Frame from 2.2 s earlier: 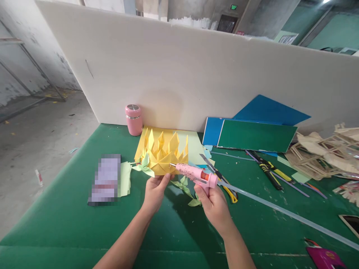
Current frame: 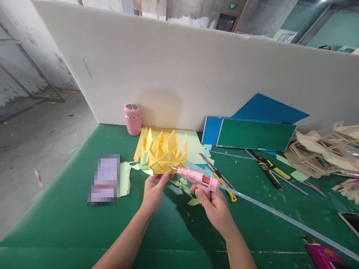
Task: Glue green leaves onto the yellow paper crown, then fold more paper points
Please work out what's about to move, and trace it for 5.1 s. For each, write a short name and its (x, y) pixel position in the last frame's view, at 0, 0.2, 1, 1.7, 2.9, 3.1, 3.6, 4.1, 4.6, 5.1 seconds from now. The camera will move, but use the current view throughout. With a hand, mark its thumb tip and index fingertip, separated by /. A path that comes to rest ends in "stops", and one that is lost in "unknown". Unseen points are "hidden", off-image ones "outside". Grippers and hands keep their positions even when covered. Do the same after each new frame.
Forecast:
pink hot glue gun: (201, 181) (205, 177) (228, 179) stops
green folded paper leaf: (182, 185) (182, 185) (182, 185) (181, 183) (169, 163) (168, 163) (168, 163) (167, 164) (165, 167) (164, 170)
right hand: (197, 188)/(192, 187) (203, 184)/(200, 180) (229, 181)/(232, 187) (185, 186)/(181, 187) (176, 170)/(164, 169) (170, 172)/(165, 169) (170, 169)/(165, 170) (170, 169)/(164, 170) (173, 168)/(165, 167) (172, 163)/(169, 166)

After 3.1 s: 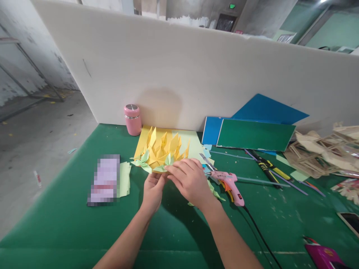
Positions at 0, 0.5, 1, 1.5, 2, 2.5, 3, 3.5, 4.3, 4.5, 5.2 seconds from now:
green folded paper leaf: (168, 164) (168, 163) (167, 165) (165, 168) (164, 171) (164, 171) (164, 172) (163, 171) (168, 170) (170, 170) (178, 168)
right hand: (170, 173)/(165, 170) (171, 170)/(165, 170) (171, 170)/(164, 170) (173, 168)/(165, 168) (173, 163)/(170, 167) (172, 163)/(169, 168) (171, 164)/(170, 168) (170, 164)/(169, 169) (167, 191)/(164, 188) (172, 177)/(164, 169) (176, 168)/(175, 168)

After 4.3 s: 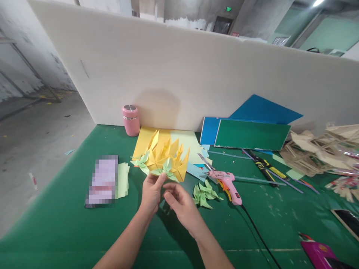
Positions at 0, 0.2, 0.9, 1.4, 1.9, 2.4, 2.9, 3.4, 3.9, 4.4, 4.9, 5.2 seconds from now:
green folded paper leaf: (167, 170) (168, 170) (176, 168) (180, 170) (181, 171) (180, 171) (180, 171) (179, 172) (179, 172) (179, 171) (178, 171) (169, 173)
left hand: (166, 172)/(163, 172) (168, 174)/(164, 174) (165, 179)/(164, 165) (157, 166)/(157, 165) (158, 166)/(158, 167) (157, 166)/(158, 166) (156, 166)/(158, 165) (157, 166)/(157, 165) (156, 166)/(158, 164) (156, 165)/(158, 164) (156, 164)/(157, 163) (150, 162)/(155, 158)
right hand: (165, 191)/(163, 189) (170, 177)/(163, 169) (174, 169)/(174, 168) (176, 172)/(180, 173) (176, 171)/(180, 174) (174, 172)/(179, 175) (174, 173)/(179, 176) (173, 173)/(180, 174) (176, 173)/(181, 173) (178, 171)/(180, 172) (178, 174)/(179, 174) (196, 171)/(183, 172)

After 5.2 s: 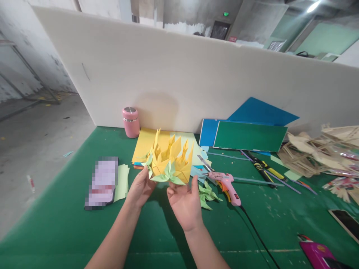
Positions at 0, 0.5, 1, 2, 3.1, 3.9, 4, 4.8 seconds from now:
yellow paper crown: (170, 160) (178, 158) (167, 157) (163, 156) stops
pink hot glue gun: (224, 182) (224, 182) (224, 182) (229, 171) (193, 177) (196, 173) (197, 174) (196, 177)
green folded paper leaf: (169, 174) (162, 163) (141, 160) (140, 161) (142, 161) (143, 161) (143, 161) (140, 161)
left hand: (150, 163)/(155, 159) (150, 186)/(167, 164) (164, 171)/(164, 167) (161, 169)/(163, 166) (167, 173)/(167, 170) (167, 173)/(166, 169) stops
right hand: (195, 172)/(183, 173) (185, 169)/(185, 170) (168, 193)/(162, 188) (221, 181)/(222, 178) (187, 183)/(186, 180) (191, 179)/(188, 175) (191, 179)/(188, 176) (190, 183)/(187, 180)

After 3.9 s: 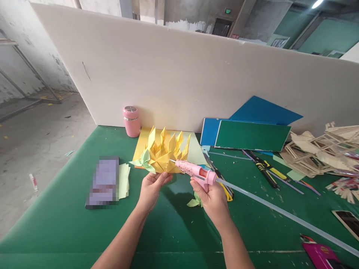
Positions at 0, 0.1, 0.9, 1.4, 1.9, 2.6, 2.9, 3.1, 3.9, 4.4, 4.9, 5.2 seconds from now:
pink hot glue gun: (198, 173) (198, 174) (197, 177) (199, 176) (235, 170) (221, 179) stops
green folded paper leaf: (210, 191) (210, 191) (210, 191) (210, 191) (210, 191) (210, 191) (207, 192) (206, 192) (170, 168) (167, 165) stops
right hand: (192, 179)/(189, 175) (192, 179)/(189, 175) (191, 183)/(188, 179) (193, 183)/(191, 179) (229, 174)/(230, 176) (215, 184)/(215, 188) (211, 192)/(206, 193) (213, 192)/(208, 197) (177, 173)/(170, 175) (172, 169)/(166, 169) stops

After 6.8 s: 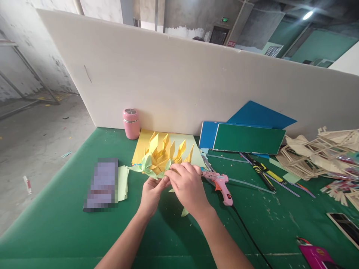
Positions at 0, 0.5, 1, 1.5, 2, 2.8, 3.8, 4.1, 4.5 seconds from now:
yellow paper crown: (167, 156) (167, 156) (168, 158) (169, 159) (167, 159) (161, 161) (169, 165) (168, 165) (163, 164)
green folded paper leaf: (145, 164) (145, 163) (147, 163) (149, 164) (146, 166) (139, 171) (153, 180) (153, 180) (140, 169)
green folded paper leaf: (167, 169) (168, 171) (170, 172) (171, 173) (168, 174) (161, 179) (175, 185) (176, 187) (159, 182)
left hand: (169, 177)/(169, 170) (168, 175)/(168, 169) (171, 177)/(171, 173) (172, 178)/(171, 173) (166, 174)/(168, 169) (160, 176)/(161, 167) (149, 172)/(153, 166) (152, 173)/(152, 173) (155, 177)/(157, 172)
right hand: (170, 174)/(165, 176) (182, 166)/(173, 159) (179, 169)/(179, 150) (181, 170)/(180, 156) (178, 173)/(175, 161) (174, 178)/(169, 170) (190, 177)/(183, 170) (192, 176)/(185, 169) (168, 181)/(170, 169)

